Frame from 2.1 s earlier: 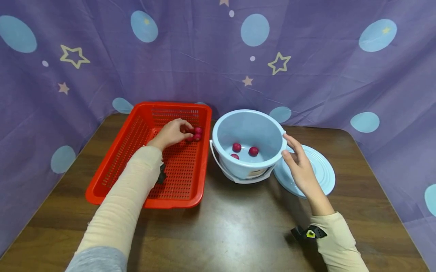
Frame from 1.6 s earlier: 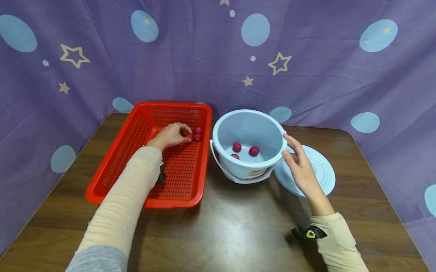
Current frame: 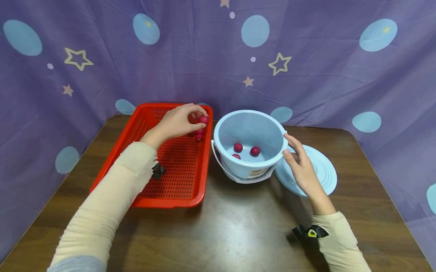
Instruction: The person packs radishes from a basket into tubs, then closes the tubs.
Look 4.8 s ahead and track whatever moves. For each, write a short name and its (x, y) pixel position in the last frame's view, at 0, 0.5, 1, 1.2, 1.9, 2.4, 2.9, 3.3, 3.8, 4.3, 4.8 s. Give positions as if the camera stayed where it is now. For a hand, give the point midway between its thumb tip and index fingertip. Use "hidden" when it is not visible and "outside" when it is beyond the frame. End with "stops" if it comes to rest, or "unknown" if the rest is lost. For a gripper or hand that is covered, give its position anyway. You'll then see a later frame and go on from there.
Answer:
red radish: (204, 120) (214, 121) (224, 129) (226, 132) hidden hidden hidden hidden hidden hidden hidden
left hand: (200, 121) (211, 123) (220, 131) (223, 134) (216, 126) (203, 125) (195, 131) (194, 135) (196, 137) (194, 137) (195, 133)

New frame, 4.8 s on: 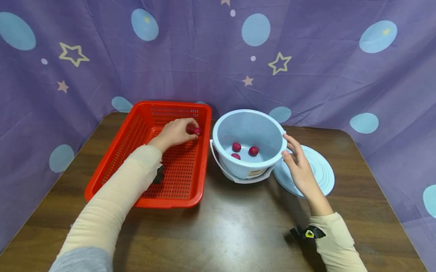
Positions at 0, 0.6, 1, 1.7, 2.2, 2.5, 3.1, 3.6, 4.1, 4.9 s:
red radish: (197, 131) (199, 120) (206, 115) (222, 122) (222, 130) hidden hidden hidden hidden hidden
left hand: (193, 132) (196, 122) (202, 116) (218, 124) (219, 132) (216, 129) (201, 120) (190, 120) (180, 126) (174, 129)

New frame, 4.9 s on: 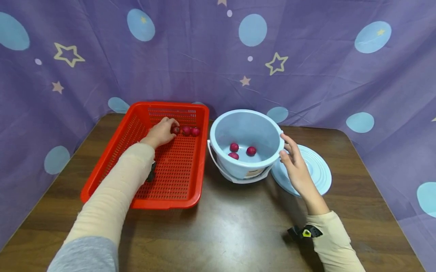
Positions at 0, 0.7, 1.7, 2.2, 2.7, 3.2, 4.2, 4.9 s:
red radish: (176, 130) (174, 131) (187, 119) (202, 114) (214, 118) (228, 133) (259, 159) (259, 159)
left hand: (172, 130) (171, 131) (186, 119) (200, 115) (213, 119) (225, 137) (209, 125) (188, 122)

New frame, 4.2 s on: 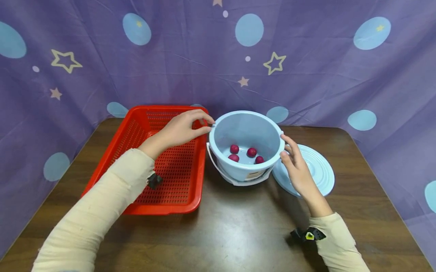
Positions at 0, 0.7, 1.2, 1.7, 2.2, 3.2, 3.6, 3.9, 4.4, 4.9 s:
red radish: (186, 134) (186, 134) (186, 134) (186, 134) (187, 133) (193, 121) (201, 118) (210, 122) (216, 128) (221, 137)
left hand: (207, 127) (186, 125) (183, 128) (183, 135) (183, 134) (189, 124) (199, 120) (206, 124) (213, 129) (214, 132)

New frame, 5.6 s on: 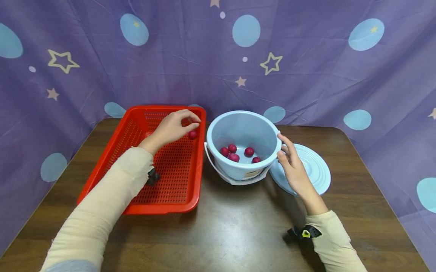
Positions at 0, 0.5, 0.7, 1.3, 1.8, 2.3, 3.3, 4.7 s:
red radish: (193, 134) (193, 134) (193, 134) (192, 134) (191, 136) (192, 125) (216, 122) hidden
left hand: (194, 124) (187, 124) (188, 126) (189, 133) (189, 136) (190, 126) (212, 123) (222, 146)
right hand: (274, 142) (275, 142) (274, 142) (274, 142) (274, 142) (274, 143) (274, 143) (285, 140)

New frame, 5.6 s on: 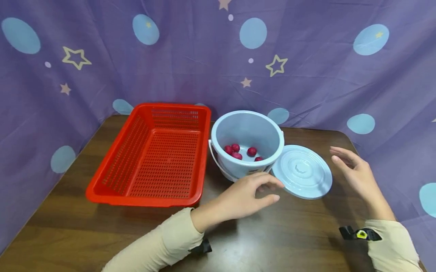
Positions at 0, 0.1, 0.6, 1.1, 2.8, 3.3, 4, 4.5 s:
light blue round lid: (302, 172) (302, 172) (302, 172) (302, 171) (337, 163) (335, 154) (287, 135) (258, 130)
left hand: (276, 192) (280, 194) (284, 183) (281, 176) (304, 170) (297, 162) (249, 142) (222, 132)
right hand: (327, 153) (326, 156) (329, 167) (322, 170) (373, 166) (381, 158) (329, 140) (294, 132)

